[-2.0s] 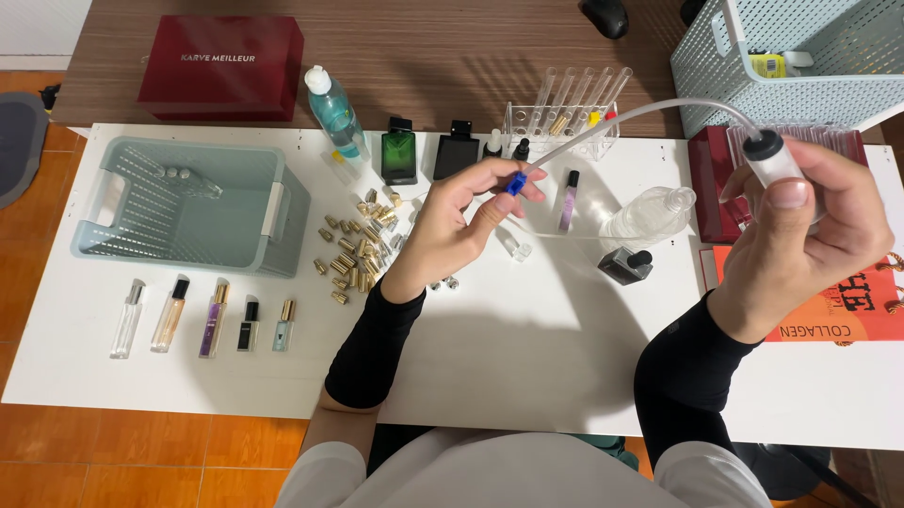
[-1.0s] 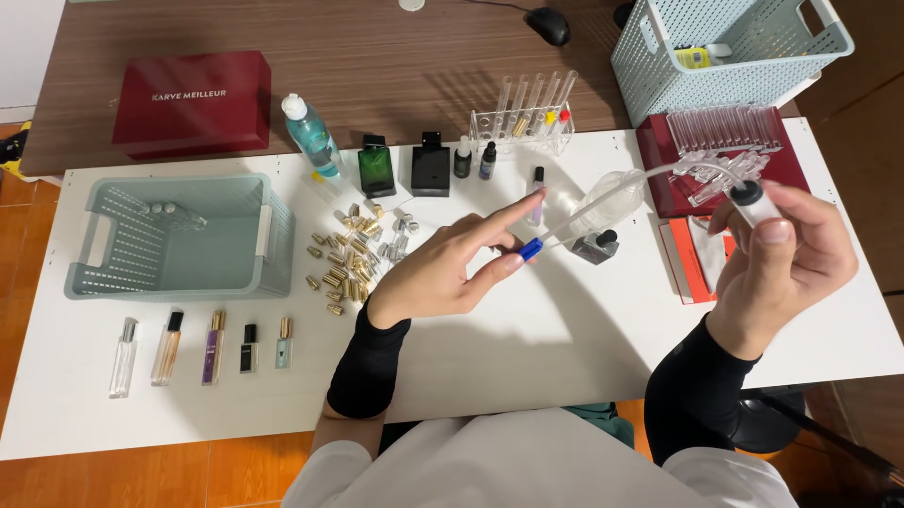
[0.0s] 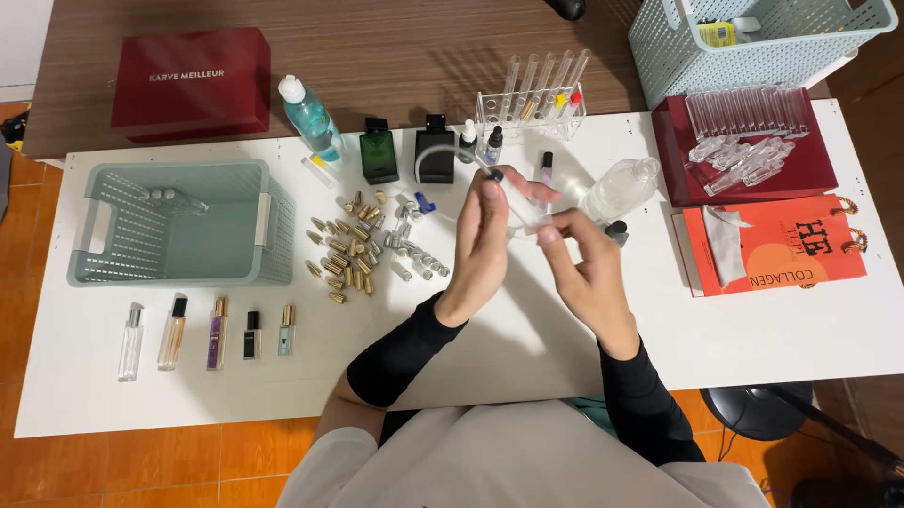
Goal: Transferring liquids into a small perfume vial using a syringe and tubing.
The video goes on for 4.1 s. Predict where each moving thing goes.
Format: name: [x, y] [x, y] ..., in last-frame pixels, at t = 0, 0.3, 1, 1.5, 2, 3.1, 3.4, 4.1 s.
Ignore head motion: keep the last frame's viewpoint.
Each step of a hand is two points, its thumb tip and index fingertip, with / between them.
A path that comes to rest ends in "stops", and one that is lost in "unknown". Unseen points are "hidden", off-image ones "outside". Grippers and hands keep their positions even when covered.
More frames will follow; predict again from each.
clear plastic syringe: [514, 205] [512, 207] [493, 221] [495, 219] [507, 212] [759, 182] [684, 180] [662, 192]
clear tubing with blue connector: [422, 203] [419, 191] [422, 180] [417, 181] [423, 181] [576, 257] [523, 308] [492, 294]
left hand: [493, 188]/[530, 190] [479, 181]/[520, 192] [443, 168]/[485, 188] [446, 166]/[488, 185] [462, 166]/[502, 179] [510, 237]/[534, 211] [544, 245]/[542, 224] [543, 241]/[539, 230]
right hand: [546, 231]/[549, 225] [527, 242]/[526, 248] [523, 278]/[528, 283] [530, 285]/[535, 289] [543, 287]/[554, 293] [846, 182]/[827, 149] [698, 188]/[676, 193] [776, 163]/[675, 229]

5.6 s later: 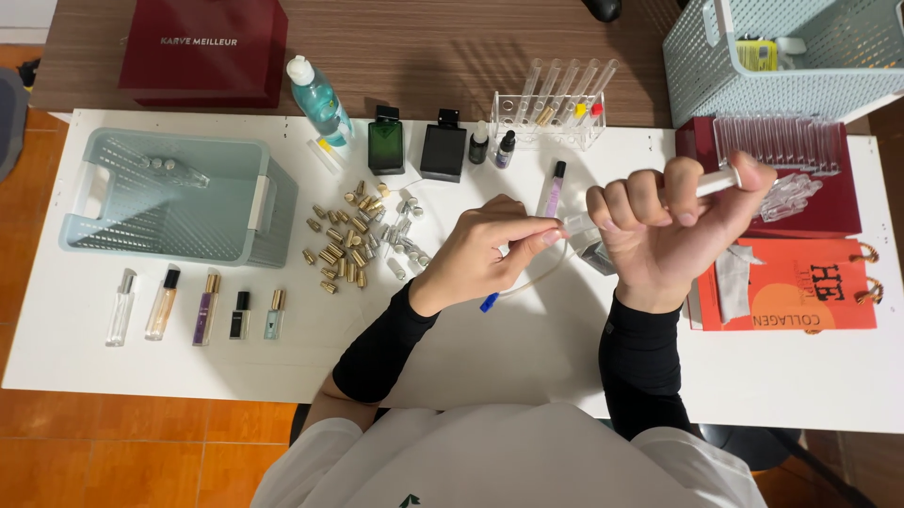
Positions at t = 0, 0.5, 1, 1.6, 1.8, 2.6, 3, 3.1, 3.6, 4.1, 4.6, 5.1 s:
clear plastic syringe: [657, 199] [668, 217] [700, 234] [509, 261] [509, 258] [538, 249] [551, 242] [546, 238] [555, 231] [569, 225] [894, 260] outside
clear tubing with blue connector: [489, 302] [479, 328] [490, 283] [518, 267] [499, 265] [547, 272] [579, 304] [575, 306] [577, 301] [593, 312] [580, 313] [482, 256]
left hand: [552, 237]/[561, 227] [549, 247]/[565, 255] [499, 195]/[517, 200] [336, 146]/[365, 145] [290, 137]/[328, 111] [486, 204]/[496, 196] [484, 207]/[491, 195] [481, 207]/[490, 199] [490, 213]/[507, 209] [507, 212]/[523, 208] [512, 205]/[525, 209] [456, 211]/[461, 205]
right hand: [748, 163]/[683, 229] [793, 185]/[694, 240] [732, 273]/[670, 245] [494, 285]/[480, 219] [514, 272]/[488, 241] [503, 252]/[503, 217] [504, 240]/[504, 213] [497, 238]/[503, 215] [500, 235]/[515, 232] [528, 229]/[540, 218] [852, 243]/[829, 232] outside/[865, 209]

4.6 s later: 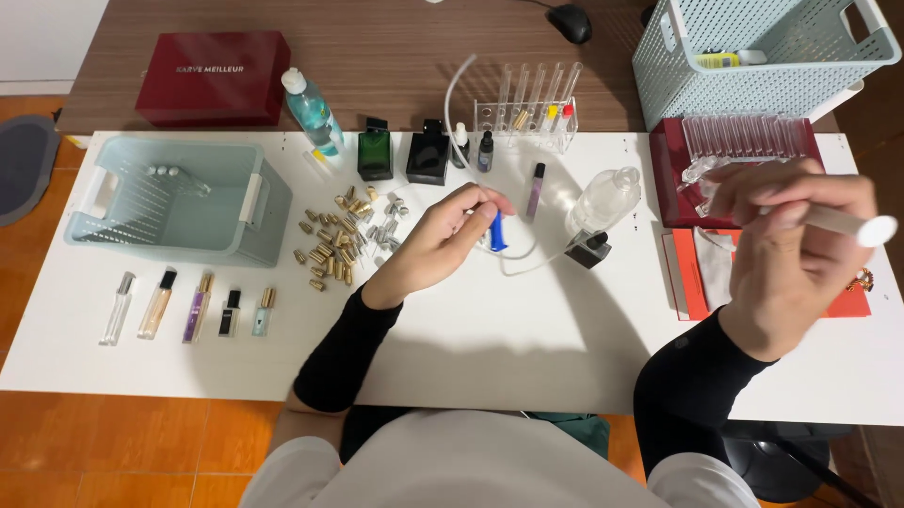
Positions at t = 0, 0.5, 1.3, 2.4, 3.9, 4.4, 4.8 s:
clear plastic syringe: [816, 214] [835, 201] [842, 191] [839, 175] [767, 120] [748, 125] [743, 123]
clear tubing with blue connector: [497, 231] [457, 249] [485, 240] stops
small clear glass vial: [483, 241] [483, 241] [506, 223] [547, 104] [572, 85] stops
left hand: [492, 211]/[506, 216] [453, 233]/[458, 229] [500, 242]/[497, 219] [515, 183]/[513, 143] [498, 166]/[491, 134] [502, 170]/[495, 139] [502, 173]/[495, 142]
right hand: [775, 202]/[762, 200] [820, 175]/[793, 179] [776, 277]/[749, 280] [827, 272]/[782, 287] [859, 87]/[788, 155] [830, 86]/[770, 141] [803, 86]/[765, 137]

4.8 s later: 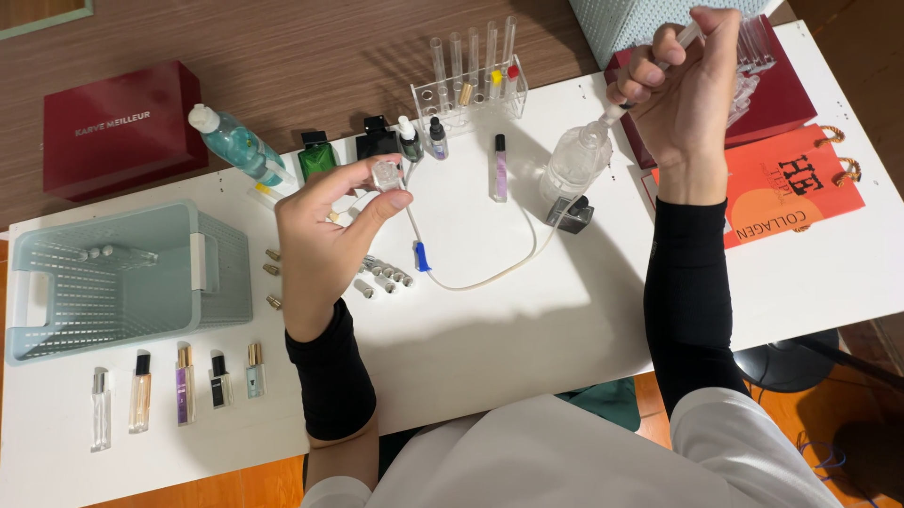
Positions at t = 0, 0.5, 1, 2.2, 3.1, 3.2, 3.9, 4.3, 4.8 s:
clear plastic syringe: [658, 68] [636, 66] [582, 110] [550, 107] [515, 121] [514, 121] [511, 126] [506, 136] [504, 142]
small clear glass vial: [386, 175] [358, 194] [377, 211] [410, 219] [436, 210] [434, 210] [422, 219] [422, 221] [422, 226]
left hand: [407, 195]/[390, 160] [421, 200]/[406, 163] [452, 212]/[438, 177] [475, 227]/[469, 195] [482, 229]/[470, 195] stops
right hand: [712, 15]/[684, 78] [695, 16]/[659, 58] [575, 95]/outside [546, 97]/[601, 35] [508, 97]/[559, 38] [506, 98]/[556, 43] [505, 105]/[553, 54] [508, 101]/[551, 81] [507, 108]/[546, 88]

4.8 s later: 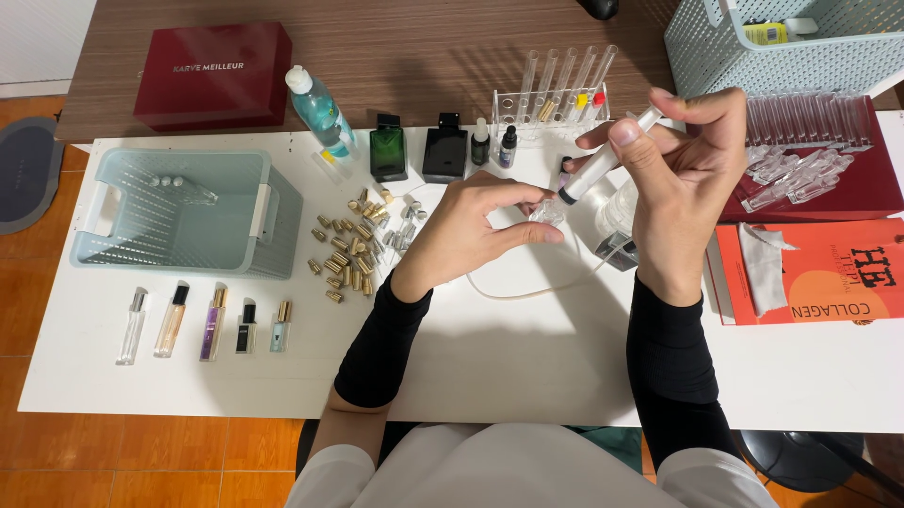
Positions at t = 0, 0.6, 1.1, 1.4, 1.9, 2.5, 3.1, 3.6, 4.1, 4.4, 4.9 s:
clear plastic syringe: [607, 157] [615, 153] [671, 142] [676, 139] [681, 140] [681, 137] [645, 147] [583, 164] [577, 173] stops
clear tubing with blue connector: [468, 275] [468, 275] [468, 275] [468, 275] [447, 265] [448, 269] [430, 339] hidden hidden hidden hidden
small clear glass vial: [547, 213] [519, 239] [502, 234] [497, 238] [494, 247] stops
left hand: [556, 241]/[548, 202] [541, 232]/[536, 198] [511, 237]/[511, 218] [501, 243]/[503, 226] [463, 216]/[448, 201] [469, 209]/[472, 160] [498, 163]/[505, 148] [496, 168]/[499, 155] stops
right hand: [622, 123]/[667, 112] [615, 135]/[643, 99] [699, 107]/[726, 104] [707, 107]/[732, 101] [714, 107]/[741, 98] [712, 107]/[737, 102] [650, 132]/[717, 126] [564, 181]/[570, 145] [554, 185]/[562, 154] stops

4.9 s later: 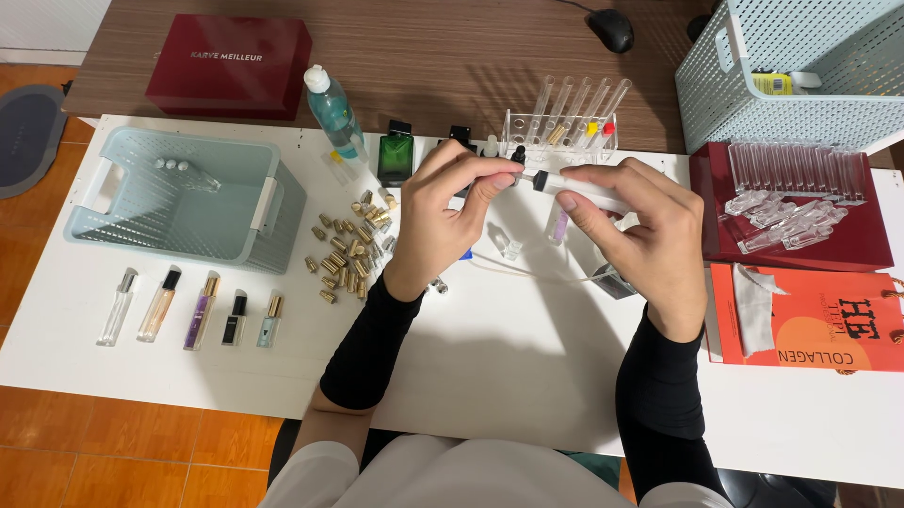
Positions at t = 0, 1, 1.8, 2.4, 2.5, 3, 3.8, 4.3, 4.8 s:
clear plastic syringe: [586, 192] [589, 208] [757, 205] [765, 199] [766, 197] [786, 195] [535, 199] [496, 198] [483, 217]
clear tubing with blue connector: [466, 254] [504, 234] [490, 222] [510, 197] [510, 197] [529, 193] [402, 198] [403, 194] [417, 185]
left hand: [511, 175]/[514, 165] [493, 190]/[520, 181] [523, 200]/[544, 216] [515, 200]/[533, 219] [515, 200]/[537, 209] [526, 208]/[552, 154] [498, 186]/[542, 178] [452, 172]/[501, 177] [438, 164]/[480, 185]
right hand: [562, 200]/[572, 174] [565, 213]/[574, 192] [753, 203]/[756, 193] [773, 207]/[771, 196] [775, 209]/[772, 196] [789, 204]/[787, 200] [546, 224]/[576, 199] [512, 242]/[531, 242] [510, 277]/[527, 277]

